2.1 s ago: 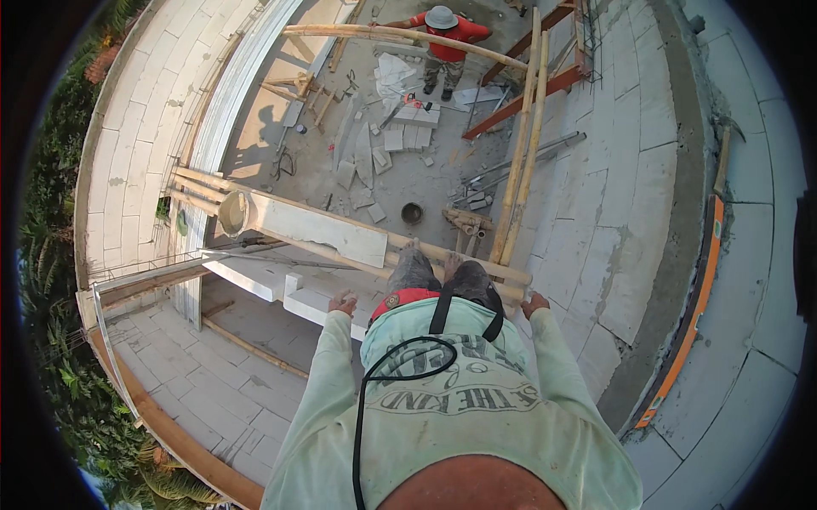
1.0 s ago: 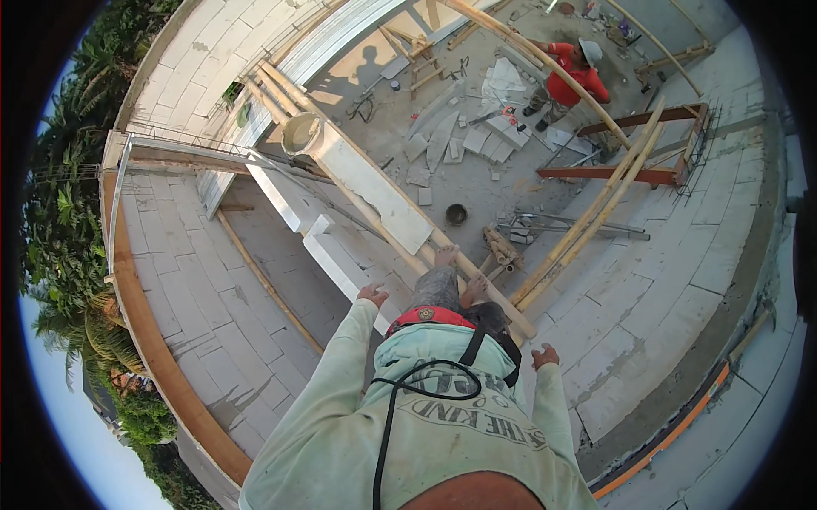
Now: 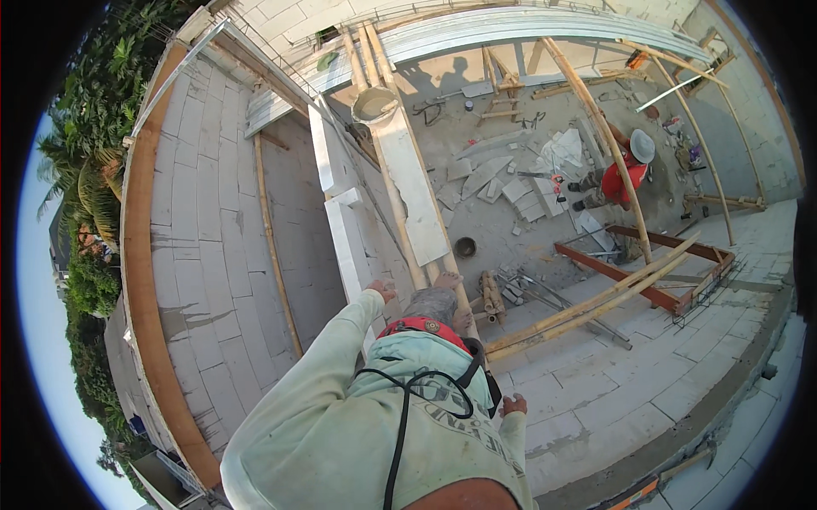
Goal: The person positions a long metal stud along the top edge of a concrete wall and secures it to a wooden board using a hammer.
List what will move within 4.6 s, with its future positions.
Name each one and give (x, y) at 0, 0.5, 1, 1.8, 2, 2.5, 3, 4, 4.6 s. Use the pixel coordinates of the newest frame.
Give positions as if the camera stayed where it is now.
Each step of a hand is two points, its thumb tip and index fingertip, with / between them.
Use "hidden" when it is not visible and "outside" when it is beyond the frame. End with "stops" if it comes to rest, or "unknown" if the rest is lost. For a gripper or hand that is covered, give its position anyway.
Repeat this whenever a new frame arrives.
left hand: (398, 290)/(392, 278) (395, 296)/(389, 285) (396, 308)/(389, 299) (384, 315)/(381, 306) (377, 305)/(374, 295) (371, 290)/(368, 280) (379, 275)/(378, 264) (378, 292)/(376, 278) (381, 301)/(378, 286)
right hand: (504, 394)/(513, 390) (527, 383)/(537, 375) (549, 359)/(558, 351) (527, 388)/(540, 381) (512, 394)/(523, 390) (508, 403)/(520, 403) (598, 471)/(617, 477) unknown

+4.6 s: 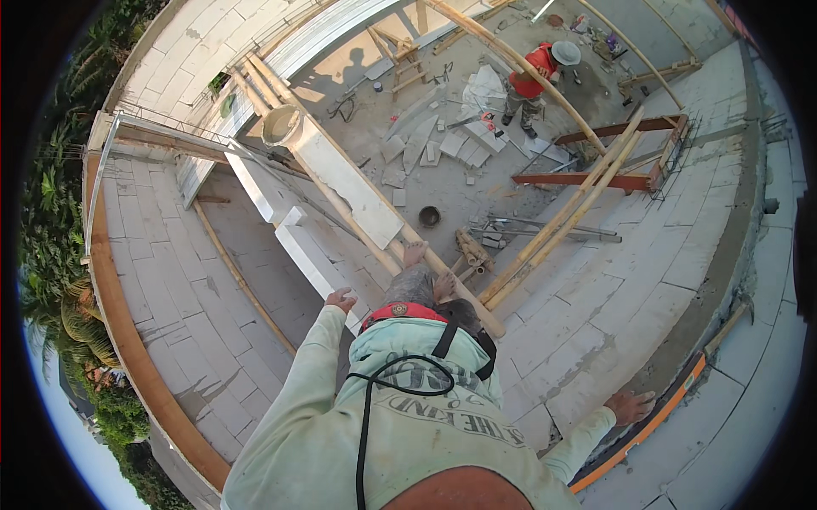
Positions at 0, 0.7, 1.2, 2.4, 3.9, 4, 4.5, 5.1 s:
left hand: (354, 296)/(347, 285) (357, 300)/(349, 290) (355, 325)/(347, 319) (280, 286)/(277, 289) (130, 127)/(120, 152) (130, 125)/(118, 150) (128, 120)/(111, 143) (132, 117)/(118, 126)
right hand: (636, 390)/(657, 389) (638, 387)/(658, 387) (640, 373)/(659, 373) (494, 111)/(501, 100) (313, 85)/(318, 80) (315, 86)/(319, 81) (314, 91)/(320, 88) (320, 96)/(325, 92)

